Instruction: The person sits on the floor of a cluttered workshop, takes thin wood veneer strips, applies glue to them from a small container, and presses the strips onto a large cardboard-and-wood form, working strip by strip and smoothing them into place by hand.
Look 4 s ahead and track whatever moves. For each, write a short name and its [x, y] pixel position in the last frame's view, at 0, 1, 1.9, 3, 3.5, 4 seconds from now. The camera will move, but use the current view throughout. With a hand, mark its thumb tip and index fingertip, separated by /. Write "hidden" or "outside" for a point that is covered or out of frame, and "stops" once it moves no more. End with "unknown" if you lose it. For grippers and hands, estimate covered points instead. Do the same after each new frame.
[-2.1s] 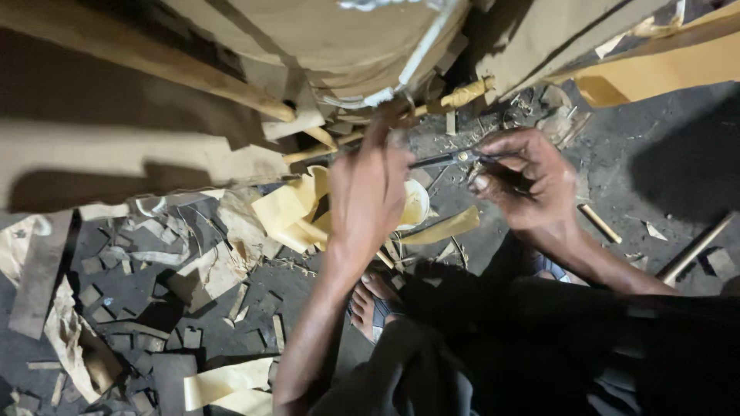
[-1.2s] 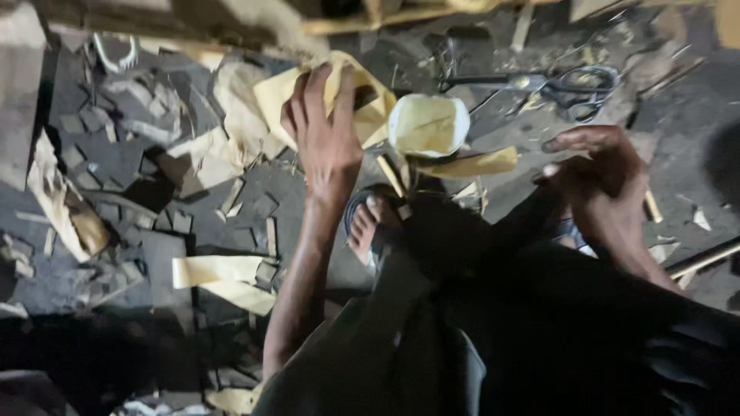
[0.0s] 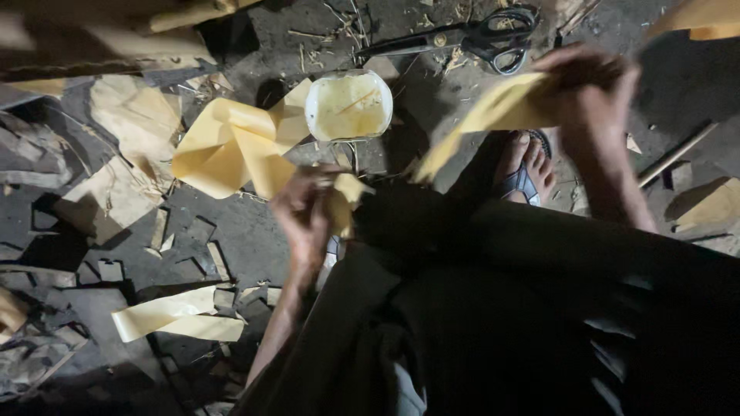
short yellow veneer strip: [491, 110] [415, 129] [402, 150] [390, 136] [356, 127] [349, 159]
long curled yellow veneer strip: [240, 148] [211, 162] stops
left hand: [327, 186]/[337, 167] [355, 154]/[349, 130] [329, 156]/[333, 140] [360, 122]/[355, 114] [305, 114]/[302, 108] [332, 143]/[326, 138]
right hand: [559, 81]/[544, 74] [485, 102]/[491, 69] [483, 118]/[489, 97] [405, 135]/[403, 102] [429, 163]/[421, 143] [381, 134]/[367, 107]

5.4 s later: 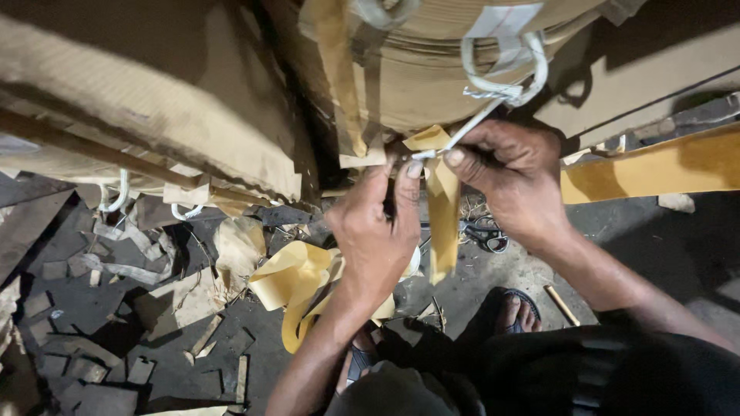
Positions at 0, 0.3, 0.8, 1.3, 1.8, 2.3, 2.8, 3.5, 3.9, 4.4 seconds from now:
short yellow veneer strip: [442, 196] [461, 201] [456, 163] [456, 164] [497, 217] [388, 167] [444, 173] [433, 191] [419, 185] [409, 141]
left hand: [417, 166]/[400, 151] [431, 155]/[431, 140] [425, 160]/[430, 146] [426, 188]/[440, 169] [435, 157]/[441, 139] [450, 158]/[446, 148] [425, 171]/[412, 167] [440, 203]/[432, 221] [399, 214]/[374, 177] [435, 159]/[427, 139]
right hand: [446, 158]/[444, 142] [456, 160]/[455, 139] [465, 147]/[469, 143] [463, 156]/[468, 147] [481, 179]/[507, 194] [424, 183]/[403, 159] [468, 140]/[448, 120] [448, 163]/[436, 155] [452, 150]/[461, 134] [462, 160]/[450, 144]

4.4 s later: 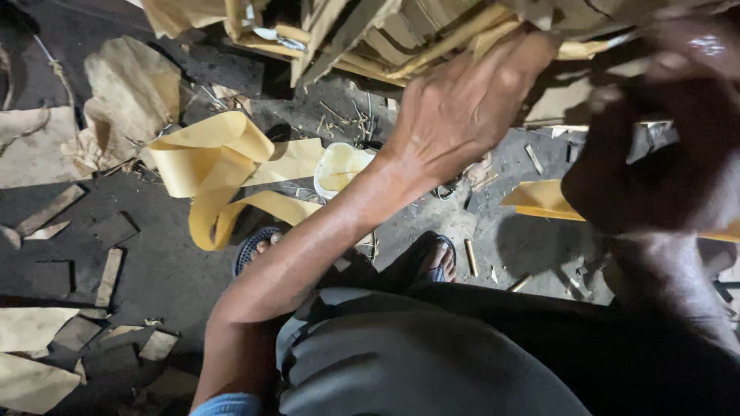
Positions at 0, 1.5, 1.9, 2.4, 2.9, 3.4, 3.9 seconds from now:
short yellow veneer strip: [497, 40] [553, 31] [538, 50] [507, 67] [504, 57] [504, 89] [504, 35]
left hand: [507, 78]/[533, 46] [520, 89]/[508, 73] [501, 88]/[506, 58] [497, 97]/[469, 112] [497, 96]/[489, 58] [502, 99]/[461, 131] [480, 119]/[493, 82]
right hand: [607, 86]/[636, 57] [564, 91]/[582, 89] [581, 67]/[591, 24] [558, 68]/[561, 54] [529, 58]/[551, 38] [561, 82]/[563, 61] [557, 67]/[575, 34]

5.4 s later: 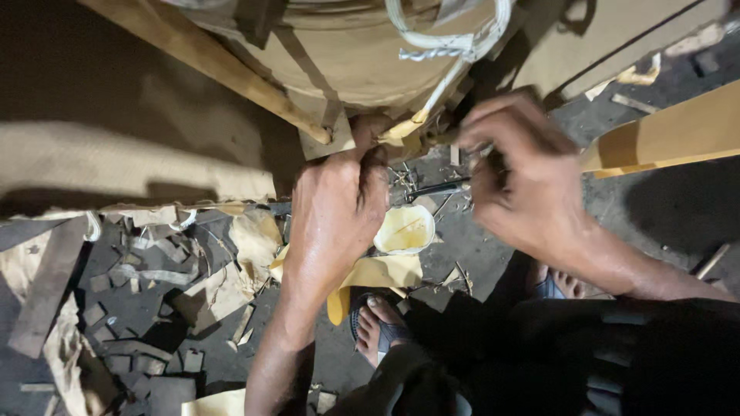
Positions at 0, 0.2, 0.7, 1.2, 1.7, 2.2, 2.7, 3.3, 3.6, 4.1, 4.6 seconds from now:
short yellow veneer strip: [401, 129] [402, 128] [396, 163] [370, 125] [406, 116] [414, 123] [407, 129] [408, 138] [409, 137] [416, 139] [426, 151]
left hand: [373, 159]/[381, 119] [390, 150]/[387, 120] [361, 150]/[369, 131] [379, 143]/[376, 154] [399, 143]/[382, 111] [412, 141]/[392, 129] [393, 142]/[404, 123] [390, 145]/[392, 119] [388, 141]/[395, 123] [391, 147]/[400, 129] [383, 152]/[391, 155]
right hand: [474, 159]/[452, 138] [433, 183]/[430, 138] [397, 169]/[412, 183] [392, 130]/[458, 83] [431, 111]/[467, 92] [454, 152]/[447, 109] [418, 168]/[425, 127] [427, 157]/[437, 152] [417, 153]/[441, 100] [449, 214]/[456, 204] [429, 257]/[423, 240]

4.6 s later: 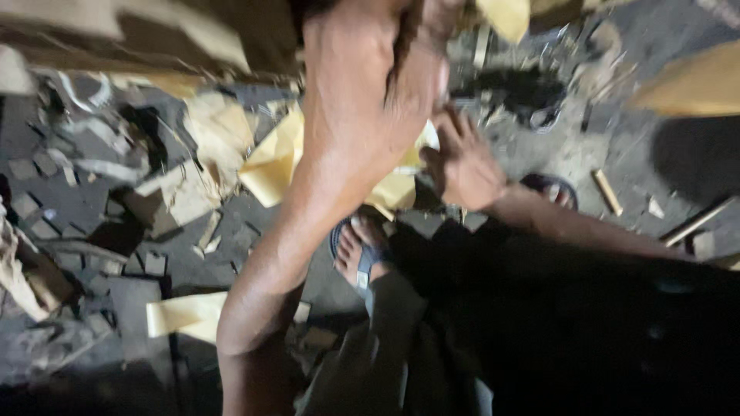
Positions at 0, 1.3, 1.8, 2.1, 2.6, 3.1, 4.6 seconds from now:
short yellow veneer strip: [504, 16] outside outside outside outside outside hidden
left hand: [436, 4]/[435, 20] [457, 6]/outside outside outside outside outside [376, 200]/[422, 172]
right hand: [429, 177]/[425, 156] outside outside outside outside outside/[679, 30] [643, 90]/[581, 54]

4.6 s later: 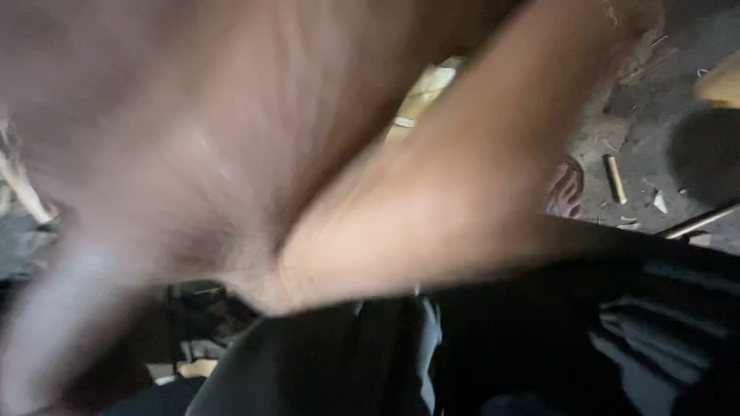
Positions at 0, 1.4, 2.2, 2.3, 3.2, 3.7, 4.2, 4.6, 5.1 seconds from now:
long curled yellow veneer strip: hidden [345, 67] [319, 74] stops
yellow veneer strip piece: hidden [459, 168] [454, 152] [461, 160] [468, 150] [439, 124] [451, 130] [425, 134] [414, 154]
left hand: [373, 136]/[417, 113] [422, 169]/[423, 160] [407, 174]/[390, 119] [417, 165]/[413, 116] [411, 141]/[399, 135] [430, 126]/[409, 96] [446, 124]/[435, 127] [391, 103]/[390, 103] [403, 123]/[400, 116]
right hand: [642, 66]/[587, 17] [476, 156]/[474, 139] [495, 152]/[498, 126] [498, 151]/[501, 122] [540, 150]/[532, 138] [460, 140]/[470, 86] [459, 144]/[468, 118] [475, 181]/[472, 154] [446, 122]/[440, 97]

